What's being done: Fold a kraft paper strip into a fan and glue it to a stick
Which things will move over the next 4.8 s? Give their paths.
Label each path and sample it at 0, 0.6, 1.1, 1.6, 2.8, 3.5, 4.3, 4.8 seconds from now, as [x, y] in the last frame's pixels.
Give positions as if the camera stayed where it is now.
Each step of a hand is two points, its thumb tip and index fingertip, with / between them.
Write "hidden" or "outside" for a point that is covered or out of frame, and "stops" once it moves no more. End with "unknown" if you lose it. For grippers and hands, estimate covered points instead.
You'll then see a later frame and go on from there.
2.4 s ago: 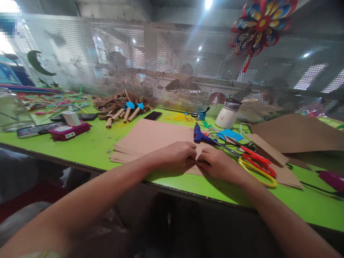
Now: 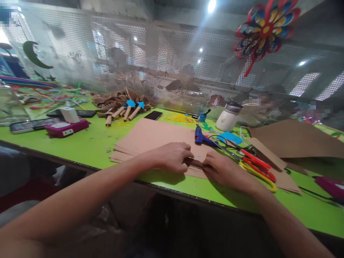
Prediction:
pleated kraft paper strip: [196, 163] [194, 162] [196, 163] [197, 163] [187, 150] [191, 141] [203, 149] [203, 148]
left hand: [188, 166]/[188, 166] [195, 162]/[190, 164] [190, 164]/[190, 166] [188, 165]/[189, 167] [192, 143]/[194, 145] [193, 136]/[196, 135] [195, 151]/[209, 148] [192, 149]/[208, 130]
right hand: [205, 168]/[207, 172] [197, 164]/[198, 166] [204, 168]/[205, 171] [208, 172]/[204, 172] [199, 136]/[192, 129] [202, 134]/[196, 141] [207, 127]/[193, 136] [204, 133]/[201, 127]

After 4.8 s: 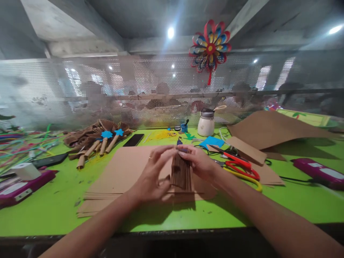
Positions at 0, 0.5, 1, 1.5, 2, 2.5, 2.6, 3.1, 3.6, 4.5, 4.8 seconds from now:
pleated kraft paper strip: [181, 171] [176, 173] [160, 151] [155, 150] [158, 150] [151, 146] [147, 145] [138, 139] [141, 142] stops
scissors with yellow and red handles: [228, 167] [228, 167] [228, 167] [228, 167] [225, 168] [230, 171] [232, 169] [178, 169] [172, 170] [175, 169] [174, 168]
left hand: [170, 175]/[178, 152] [183, 171]/[184, 161] [167, 151]/[167, 151] [161, 149]/[162, 149] [162, 149]/[165, 149] [154, 146]/[157, 143] [151, 144]/[154, 142] [141, 138]/[141, 133] [145, 141]/[146, 136] stops
right hand: [179, 154]/[177, 147] [176, 155]/[173, 150] [192, 144]/[190, 145] unknown

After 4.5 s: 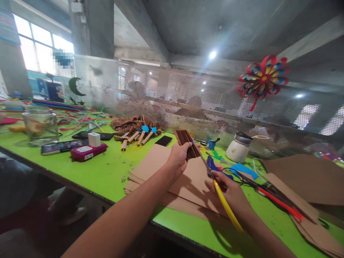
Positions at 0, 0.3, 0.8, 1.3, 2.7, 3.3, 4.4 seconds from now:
pleated kraft paper strip: [187, 144] [187, 145] [186, 144] [187, 144] [187, 145] [191, 147] [196, 152]
left hand: [193, 144]/[192, 141] [193, 144]/[192, 141] [193, 143]/[192, 140] [192, 144]/[193, 141] [192, 144]/[192, 141] [196, 147]/[197, 144] [201, 153]/[203, 149]

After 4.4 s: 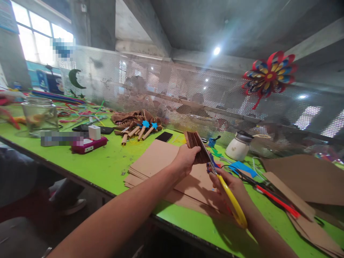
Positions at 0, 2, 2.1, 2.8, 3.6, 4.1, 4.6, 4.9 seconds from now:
pleated kraft paper strip: [197, 148] [201, 152] [201, 152] [202, 152] [202, 152] [198, 152] [186, 143] [187, 145]
scissors with yellow and red handles: [218, 176] [220, 175] [220, 175] [221, 175] [222, 175] [231, 172] [242, 193] [249, 198]
left hand: [202, 149]/[204, 146] [205, 153]/[206, 151] [206, 154]/[207, 152] [207, 155]/[208, 154] [206, 155]/[209, 153] [202, 155]/[204, 152] [192, 142]/[193, 141] [194, 145]/[194, 145]
right hand: [210, 175]/[208, 171] [212, 172]/[209, 170] [212, 172]/[209, 169] [212, 172]/[209, 167] [211, 173]/[209, 173] [219, 168]/[221, 164] [243, 199]/[232, 184] [249, 191]/[240, 182]

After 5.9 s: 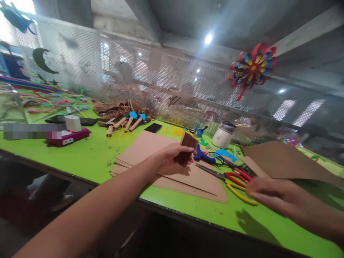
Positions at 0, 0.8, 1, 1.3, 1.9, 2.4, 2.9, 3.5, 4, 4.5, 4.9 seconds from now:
pleated kraft paper strip: [186, 149] [193, 153] [195, 158] [198, 157] [200, 168] [196, 170] [196, 164] [198, 160] [198, 158] [196, 155] [199, 153]
left hand: [193, 150]/[196, 153] [201, 161]/[200, 166] [203, 164]/[200, 171] [204, 167]/[205, 172] [203, 178]/[209, 188] [202, 178]/[202, 190] [204, 159]/[202, 160] [197, 163]/[198, 163] [193, 159]/[192, 160] [192, 158]/[191, 159] [192, 152]/[191, 153]
right hand: [250, 198]/[252, 201] [205, 148]/[195, 159] [210, 146]/[197, 150] [216, 155]/[207, 142] [208, 174]/[200, 156] [208, 170]/[206, 165] [208, 163]/[206, 161] [201, 165]/[198, 161] [203, 160]/[199, 162] [205, 161]/[201, 162] [210, 159]/[205, 161]

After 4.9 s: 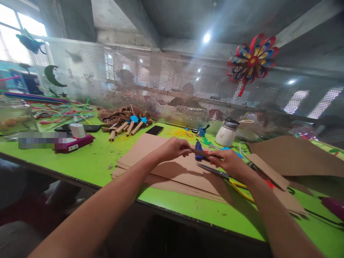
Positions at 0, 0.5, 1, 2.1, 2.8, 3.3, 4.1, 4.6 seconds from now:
pleated kraft paper strip: [199, 153] [195, 145] [193, 142] [195, 142] [194, 139] [199, 151] [193, 161] [196, 142]
left hand: [191, 152]/[191, 153] [196, 150]/[199, 146] [198, 146]/[204, 146] [200, 150]/[204, 154] [199, 148]/[204, 151] [200, 151]/[202, 152] [189, 165]/[189, 166] [182, 134]/[180, 131]
right hand: [210, 158]/[206, 160] [205, 154]/[200, 153] [197, 156]/[195, 151] [197, 155]/[196, 156] [197, 155]/[197, 158] [199, 157]/[200, 161] [196, 166]/[194, 168] [202, 152]/[202, 156]

